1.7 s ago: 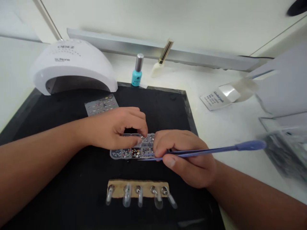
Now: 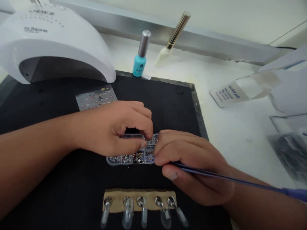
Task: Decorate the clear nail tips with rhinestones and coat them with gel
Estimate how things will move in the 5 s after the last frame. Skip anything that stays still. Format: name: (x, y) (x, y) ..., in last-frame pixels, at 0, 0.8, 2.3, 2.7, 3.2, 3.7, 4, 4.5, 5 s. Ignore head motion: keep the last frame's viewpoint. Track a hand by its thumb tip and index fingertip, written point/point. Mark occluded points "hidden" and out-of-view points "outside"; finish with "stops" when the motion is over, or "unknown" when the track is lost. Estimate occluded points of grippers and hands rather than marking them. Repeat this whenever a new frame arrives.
purple tweezers: (228, 180) hidden hidden hidden hidden hidden (246, 194) hidden (258, 175)
clear rhinestone compartment box: (142, 150) hidden hidden hidden hidden hidden hidden (103, 190) (130, 157)
tan strip with five clear nail tips: (140, 201) (140, 201) (126, 201) (127, 200) (128, 194) (126, 203) (119, 207) stops

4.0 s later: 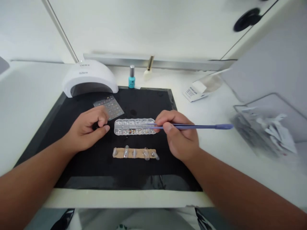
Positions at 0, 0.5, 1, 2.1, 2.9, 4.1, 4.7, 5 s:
purple tweezers: (187, 127) (235, 116) (191, 119) (179, 120) (193, 127) (194, 127) (190, 136) (192, 132)
clear rhinestone compartment box: (137, 127) (132, 127) (139, 128) (150, 126) (150, 127) stops
left hand: (132, 126)/(122, 131) (149, 127)/(152, 126) (160, 129)/(158, 131) (165, 133)/(158, 134) (166, 123)/(166, 127) (166, 123)/(165, 128) stops
right hand: (185, 124)/(180, 127) (240, 105)/(223, 120) (192, 118)/(190, 127) (185, 126)/(185, 135) (177, 128)/(179, 133) (176, 128)/(177, 132) (174, 130)/(176, 135) (172, 127)/(175, 133)

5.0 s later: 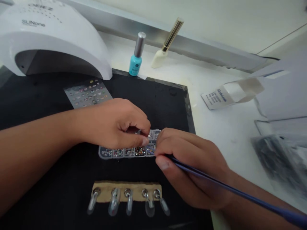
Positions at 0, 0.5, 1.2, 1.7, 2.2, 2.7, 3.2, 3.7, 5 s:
purple tweezers: (225, 187) (217, 138) (218, 133) (220, 135) (211, 134) (197, 134) (146, 148) (161, 139) (179, 170)
clear rhinestone compartment box: (138, 146) (134, 147) (137, 145) (139, 144) (138, 145) (122, 148) (99, 148) (111, 146) (121, 140)
left hand: (169, 137)/(161, 145) (168, 145)/(162, 145) (168, 144)/(163, 145) (165, 153)/(163, 143) (165, 150)/(164, 145) (129, 157)/(132, 151) (131, 152)/(135, 150) (133, 148)/(137, 149) (137, 135)/(141, 142)
right hand: (180, 158)/(185, 170) (205, 147)/(199, 159) (206, 150)/(199, 159) (203, 149)/(197, 160) (203, 149)/(196, 157) (210, 146)/(200, 154) unknown

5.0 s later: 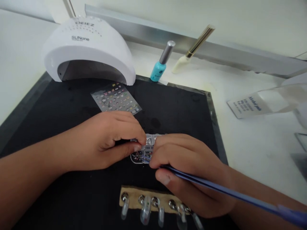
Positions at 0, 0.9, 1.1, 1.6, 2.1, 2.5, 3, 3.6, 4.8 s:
purple tweezers: (221, 188) (220, 191) (218, 191) (217, 191) (217, 186) (224, 182) (224, 176) hidden outside
clear rhinestone compartment box: (150, 148) (148, 148) (148, 149) (147, 149) (146, 149) (147, 149) (143, 160) (140, 153) (152, 151)
left hand: (163, 143)/(167, 151) (163, 142)/(167, 151) (163, 142)/(166, 151) (163, 142)/(166, 151) (163, 143)/(166, 152) (163, 142)/(165, 151) (162, 144)/(164, 147) (160, 160)/(158, 157) (156, 161)/(158, 168)
right hand: (178, 168)/(179, 177) (177, 172)/(175, 174) (173, 170)/(173, 172) (175, 174)/(175, 173) (172, 170)/(171, 169) (175, 169)/(174, 171) (211, 190)/(197, 188) unknown

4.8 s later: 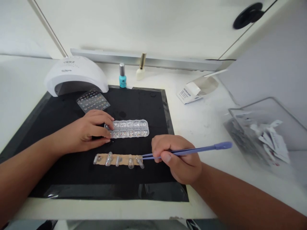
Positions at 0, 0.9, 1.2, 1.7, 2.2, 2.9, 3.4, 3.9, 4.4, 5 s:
purple tweezers: (186, 152) (181, 160) (186, 162) (193, 168) (196, 169) (201, 160) (198, 145) (197, 142) (193, 143) (184, 145)
tan strip with five clear nail tips: (118, 160) (118, 160) (118, 160) (129, 161) (134, 161) (134, 161) (123, 162) (122, 161) (120, 160) (118, 158)
left hand: (132, 137)/(133, 141) (140, 126)/(143, 122) (140, 135)/(146, 133) (140, 162)/(148, 174) (142, 160)/(158, 170) (144, 161)/(156, 168) (142, 157)/(148, 168) (140, 154)/(144, 164) (137, 152)/(136, 161) (133, 140)/(136, 148)
right hand: (182, 155)/(176, 162) (177, 161)/(173, 169) (174, 162)/(172, 171) (174, 165)/(171, 172) (174, 168)/(170, 173) (186, 163)/(176, 165) (191, 145)/(180, 150) (187, 147)/(185, 155) (186, 151)/(190, 159) (183, 154)/(188, 160)

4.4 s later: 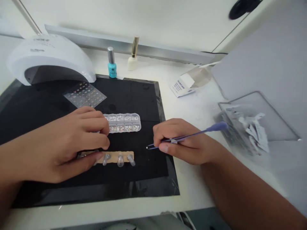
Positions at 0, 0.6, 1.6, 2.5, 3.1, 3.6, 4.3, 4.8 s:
purple tweezers: (187, 136) (177, 139) (178, 139) (174, 130) (168, 139) (148, 141) (152, 130) (158, 129)
left hand: (124, 148)/(124, 158) (120, 134)/(124, 143) (120, 136)/(123, 145) (123, 131)/(127, 133) (118, 121)/(127, 118) (125, 155)/(131, 161) (143, 152)/(145, 158) (138, 146)/(138, 158)
right hand: (179, 146)/(184, 154) (176, 149)/(182, 155) (178, 148)/(183, 155) (175, 133)/(174, 143) (178, 143)/(174, 147) (161, 146)/(161, 151) (168, 132)/(165, 142) (182, 126)/(173, 139)

